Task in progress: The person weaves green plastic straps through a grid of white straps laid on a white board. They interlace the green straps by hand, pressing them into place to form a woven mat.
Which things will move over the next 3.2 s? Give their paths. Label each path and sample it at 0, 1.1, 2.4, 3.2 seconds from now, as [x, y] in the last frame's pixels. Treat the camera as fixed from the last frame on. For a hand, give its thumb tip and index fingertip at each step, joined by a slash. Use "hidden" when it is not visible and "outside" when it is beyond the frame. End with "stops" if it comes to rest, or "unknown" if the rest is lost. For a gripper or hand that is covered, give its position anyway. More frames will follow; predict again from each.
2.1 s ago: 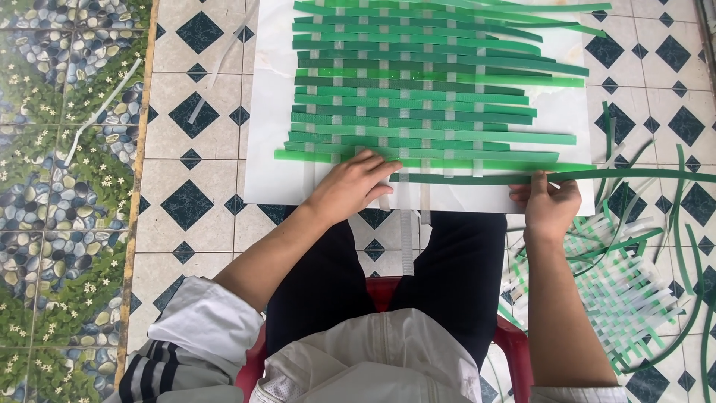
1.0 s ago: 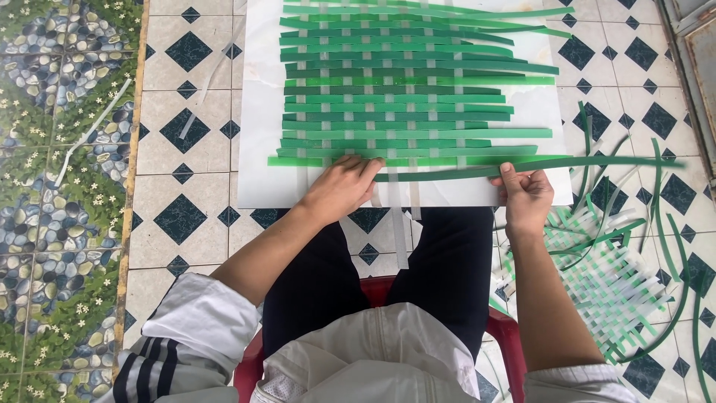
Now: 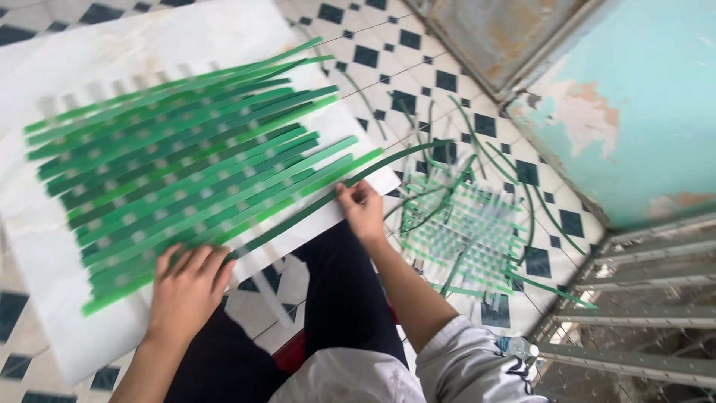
long dark green plastic strap: [339, 189] [349, 189] [373, 206] [351, 121]
left hand: [232, 263]/[226, 253] [240, 264]/[228, 251] [223, 267]/[222, 258] outside/[192, 343]
right hand: [339, 185]/[347, 199] [347, 187]/[357, 201] [399, 187]/[400, 188] [409, 192]/[402, 202]

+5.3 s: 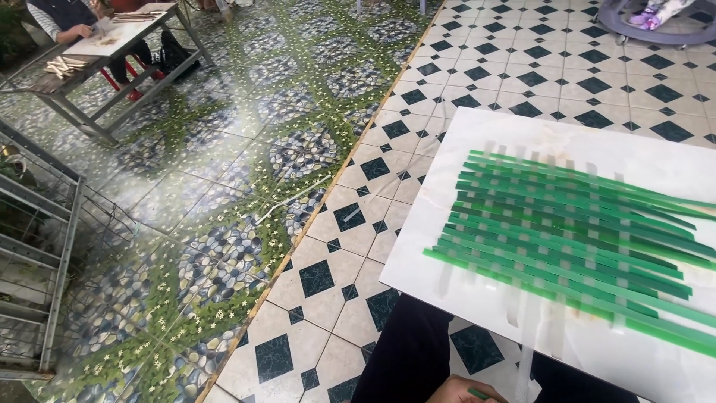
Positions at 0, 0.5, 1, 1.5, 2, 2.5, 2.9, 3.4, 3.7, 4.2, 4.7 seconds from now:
long dark green plastic strap: [479, 393] [516, 372] outside outside [635, 375] outside outside outside outside outside [569, 231]
left hand: [501, 396]/outside [468, 350]/[480, 355] [476, 371]/[476, 377] outside [485, 342]/[472, 354] [448, 264]/[451, 258] [456, 266]/[459, 244] [454, 266]/[457, 246] [504, 266]/[513, 244] [531, 295]/[545, 268] [528, 292]/[544, 267]

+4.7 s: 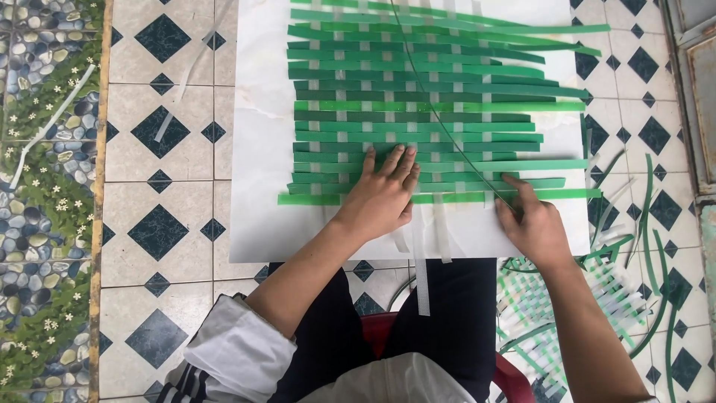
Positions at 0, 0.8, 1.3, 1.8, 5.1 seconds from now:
long dark green plastic strap: [432, 109] [497, 87] [394, 122] [390, 118] hidden
left hand: [404, 207]/[415, 171] [405, 205]/[415, 172] [410, 204]/[410, 146] [412, 197]/[411, 142] [423, 205]/[417, 147]
right hand: [502, 207]/[504, 180] [505, 212]/[515, 178] [499, 205]/[481, 135] [497, 203]/[472, 144] unknown

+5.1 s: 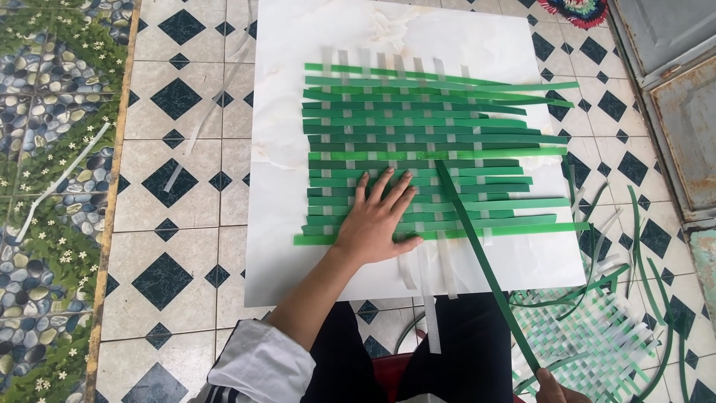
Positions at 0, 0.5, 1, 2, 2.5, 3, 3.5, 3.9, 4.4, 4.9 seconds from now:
long dark green plastic strap: hidden [477, 272] [479, 271] [490, 258] [489, 270] [488, 285] [475, 285] [481, 289] [474, 260] [480, 269]
left hand: [424, 242]/[415, 190] [424, 242]/[416, 189] [423, 243]/[415, 190] [424, 248]/[418, 194] [424, 248]/[418, 195] [428, 247]/[420, 194] [438, 239]/[426, 190] [438, 237]/[424, 188] [437, 237]/[425, 188] [429, 166]/[432, 154]

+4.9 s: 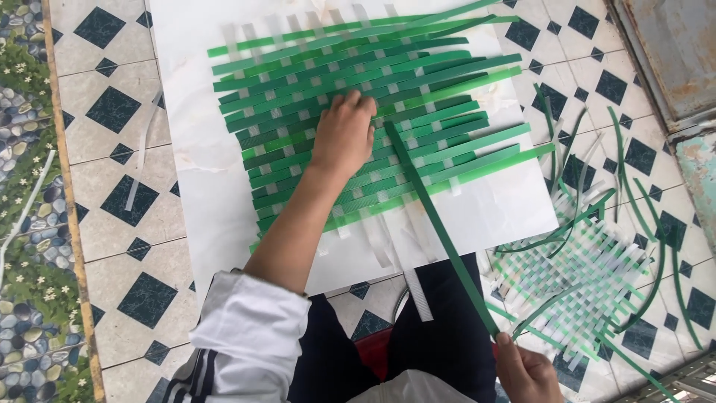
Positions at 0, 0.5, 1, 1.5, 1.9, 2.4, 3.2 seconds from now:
long dark green plastic strap: [442, 233] [438, 235] [436, 230] [437, 228] [440, 223] [430, 222] [417, 206]
left hand: [368, 134]/[368, 121] [371, 132]/[371, 117] [362, 130]/[368, 109] [352, 123]/[363, 126] [353, 121]/[363, 128] [351, 121]/[362, 128] [371, 132]/[365, 101]
right hand: [499, 334]/[506, 383] [498, 335]/[507, 377] [494, 326]/[502, 372] [490, 324]/[501, 371] [493, 320]/[498, 370] [489, 322]/[504, 367] [470, 305]/[482, 348]

